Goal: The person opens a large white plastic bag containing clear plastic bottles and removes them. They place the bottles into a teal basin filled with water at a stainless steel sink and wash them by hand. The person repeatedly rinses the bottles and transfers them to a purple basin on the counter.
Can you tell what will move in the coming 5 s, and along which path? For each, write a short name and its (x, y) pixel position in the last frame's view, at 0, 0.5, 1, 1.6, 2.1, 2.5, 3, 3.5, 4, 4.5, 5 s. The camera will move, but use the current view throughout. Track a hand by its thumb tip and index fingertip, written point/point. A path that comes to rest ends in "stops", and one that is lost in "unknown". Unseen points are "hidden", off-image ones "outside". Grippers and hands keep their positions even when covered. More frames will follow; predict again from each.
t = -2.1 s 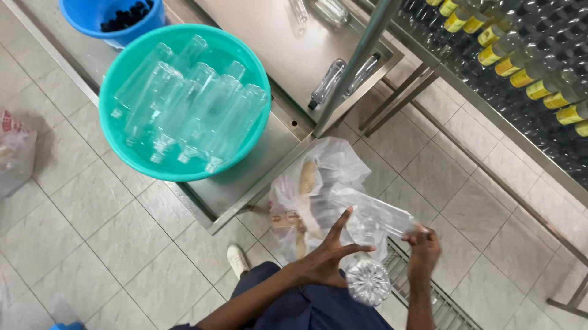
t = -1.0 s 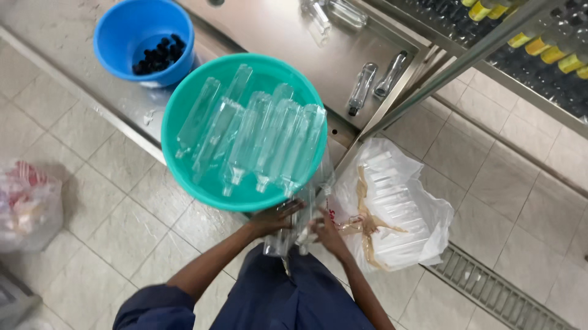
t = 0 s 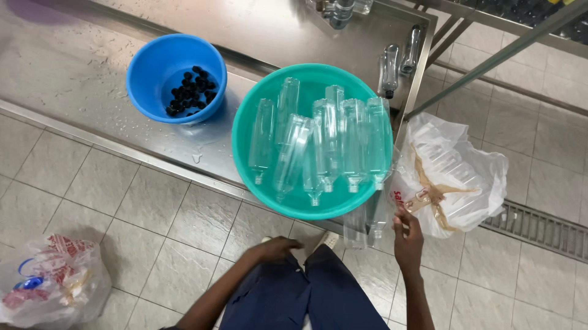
clear plastic bottle: (383, 204) (379, 215) stops
clear plastic bottle: (311, 165) (311, 165) (283, 162) (243, 127) (270, 215) (280, 209) (291, 193) (293, 180) stops
clear plastic bottle: (325, 144) (325, 144) (319, 168) (324, 184) (313, 234) (313, 233) (313, 201) (309, 184) stops
left hand: (294, 259)/(309, 252) (266, 184)/(299, 176) (278, 185)/(289, 158) (236, 140)/(249, 114) (282, 186)/(291, 210) (294, 178)/(292, 195) (314, 166)/(289, 162) (310, 155)/(289, 141) (310, 154)/(288, 138) (314, 153)/(289, 127) (314, 155)/(290, 127)
right hand: (397, 226)/(398, 217) (302, 214)/(328, 202) (319, 217)/(340, 205) (378, 170)/(378, 163) (318, 180)/(321, 193) (306, 190)/(325, 196) (313, 169)/(327, 169) (312, 146)/(322, 151) (308, 144)/(327, 133) (305, 138)/(335, 131) (307, 139)/(337, 133)

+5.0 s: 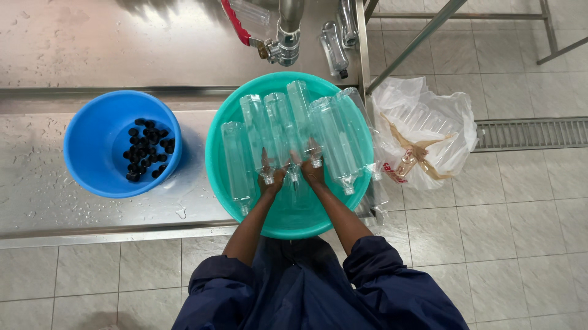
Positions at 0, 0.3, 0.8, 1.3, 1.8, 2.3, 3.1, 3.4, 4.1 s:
clear plastic bottle: (286, 190) (286, 188) (283, 182) (284, 183) (285, 183) (284, 185) (282, 180) (279, 186) (291, 201)
clear plastic bottle: (305, 190) (306, 188) (304, 183) (304, 184) (306, 183) (305, 185) (307, 178) (306, 182) (320, 190)
left hand: (298, 160)/(262, 142) (292, 160)/(268, 146) (296, 154)/(262, 138) (295, 158)/(271, 145) (297, 155)/(264, 143) (291, 156)/(261, 145) (288, 162)/(273, 164) (282, 166)/(279, 164) (291, 186)/(291, 177)
right hand: (286, 150)/(312, 132) (288, 148)/(312, 131) (288, 148)/(310, 128) (289, 147)/(310, 131) (287, 149)/(310, 132) (290, 150)/(310, 135) (293, 156)/(314, 152) (301, 156)/(313, 155) (324, 172)/(323, 160)

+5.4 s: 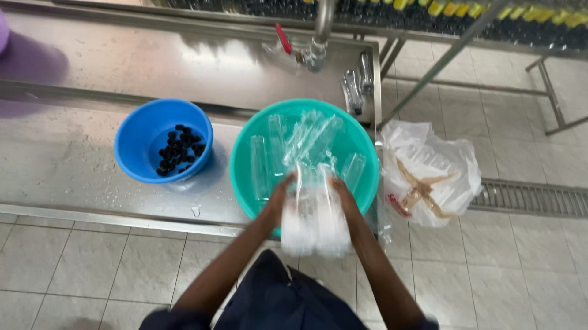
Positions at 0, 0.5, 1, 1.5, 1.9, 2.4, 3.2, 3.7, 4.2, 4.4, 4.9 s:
clear plastic bottle: (299, 213) (302, 252) (302, 241) (308, 244) (289, 223) (268, 210) (158, 172) outside outside outside hidden
clear plastic bottle: (330, 213) (343, 251) (337, 235) (354, 235) (336, 230) (309, 218) (196, 174) (27, 156) outside outside hidden
left hand: (302, 185)/(310, 192) (300, 207)/(309, 203) (299, 201)/(317, 207) (296, 207)/(328, 216) (279, 188)/(304, 202) (259, 171)/(282, 173) (168, 144)/(203, 146) outside/(35, 150) outside outside (100, 162)/(109, 174)
right hand: (337, 192)/(339, 191) (344, 210)/(333, 202) (334, 202)/(320, 199) (345, 205)/(316, 211) (347, 204)/(317, 207) (314, 210)/(312, 198) (213, 155)/(236, 148) (87, 150)/(116, 144) (140, 163)/(161, 167) (136, 169)/(147, 171) (212, 195)/(225, 189)

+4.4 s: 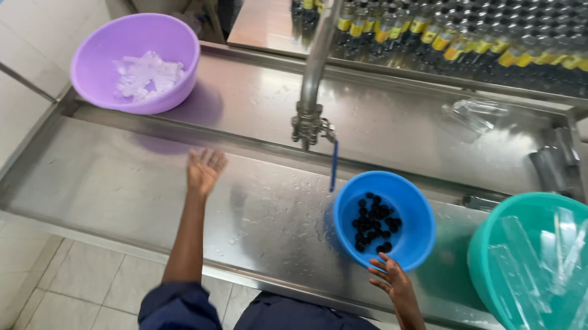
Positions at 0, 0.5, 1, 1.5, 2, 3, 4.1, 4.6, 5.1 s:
clear plastic bottle: outside outside outside outside (586, 318) hidden hidden hidden hidden
left hand: (192, 149)/(208, 149) (336, 244)/(343, 257) (541, 328)/(542, 325) outside/(549, 290) outside/(541, 297) (551, 283)/(528, 260) (521, 280)/(504, 273) (523, 285)/(518, 258) (525, 290)/(507, 254)
right hand: (393, 265)/(381, 258) (517, 323)/(501, 304) outside outside outside (576, 280)/outside outside outside/(585, 268) outside

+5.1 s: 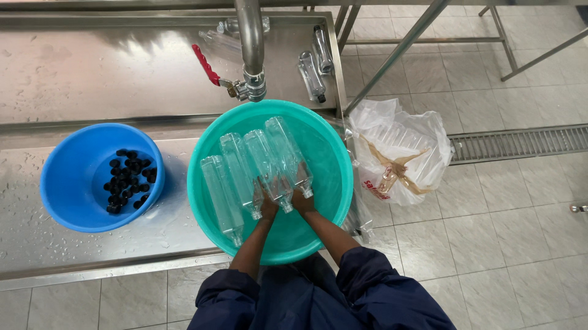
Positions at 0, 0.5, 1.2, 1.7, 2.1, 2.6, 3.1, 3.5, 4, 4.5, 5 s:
clear plastic bottle: hidden hidden hidden (290, 184) (277, 199) (271, 210) (268, 210) (262, 206) (270, 237) (267, 236) (239, 233)
clear plastic bottle: hidden hidden hidden (312, 189) (306, 194) (307, 208) (303, 211) (298, 203) (308, 237) (310, 232) (303, 234)
left hand: (284, 194)/(254, 168) (279, 190)/(265, 164) (280, 190)/(252, 164) (293, 177)/(286, 180) (275, 200)/(280, 187) (264, 192)/(267, 190) (256, 195)/(267, 198) (256, 189)/(277, 195) (258, 208)/(287, 209) (252, 213)/(281, 219) (223, 210)/(252, 229)
right hand: (286, 170)/(299, 153) (278, 181)/(289, 158) (283, 184)/(283, 162) (307, 179)/(300, 162) (309, 185)/(314, 181) (320, 218)/(323, 203) (312, 202)/(302, 208) (300, 187)/(289, 197) (313, 233)/(300, 215) (314, 215)/(292, 213) (312, 220)/(287, 218)

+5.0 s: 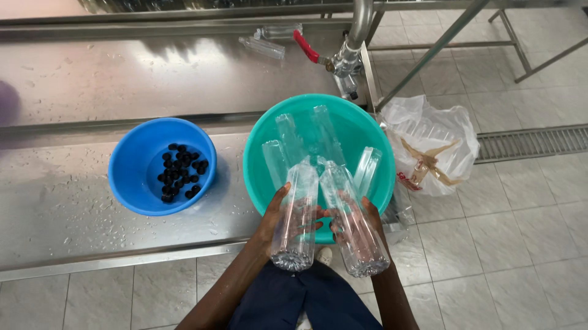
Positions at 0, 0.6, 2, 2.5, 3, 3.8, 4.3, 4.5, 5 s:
clear plastic bottle: (297, 216) (303, 208) (30, 249) outside outside hidden hidden hidden hidden
clear plastic bottle: (352, 220) (374, 213) (53, 216) outside outside hidden hidden hidden hidden
clear plastic bottle: (277, 167) (277, 167) (277, 167) (277, 167) (277, 167) (277, 167) (277, 167) (299, 138) (317, 124)
clear plastic bottle: (290, 140) (290, 140) (290, 140) (290, 140) (290, 140) (290, 140) (290, 140) (321, 140) (317, 140)
clear plastic bottle: (327, 135) (327, 135) (327, 135) (327, 135) (327, 135) (327, 135) (351, 149) (338, 166) (326, 164)
left hand: (291, 190)/(315, 210) (292, 188)/(332, 204) outside/(8, 218) outside outside/(24, 170) (275, 183)/(284, 176) (309, 180)/(281, 157) (313, 180)/(282, 146) (295, 162)/(286, 131)
right hand: (365, 204)/(339, 204) (384, 205)/(351, 204) (148, 199)/(153, 194) (228, 175)/(230, 172) (223, 188)/(222, 185) (383, 185)/(367, 165) (342, 168)/(320, 155) (336, 194)/(312, 175) (313, 177)/(307, 135)

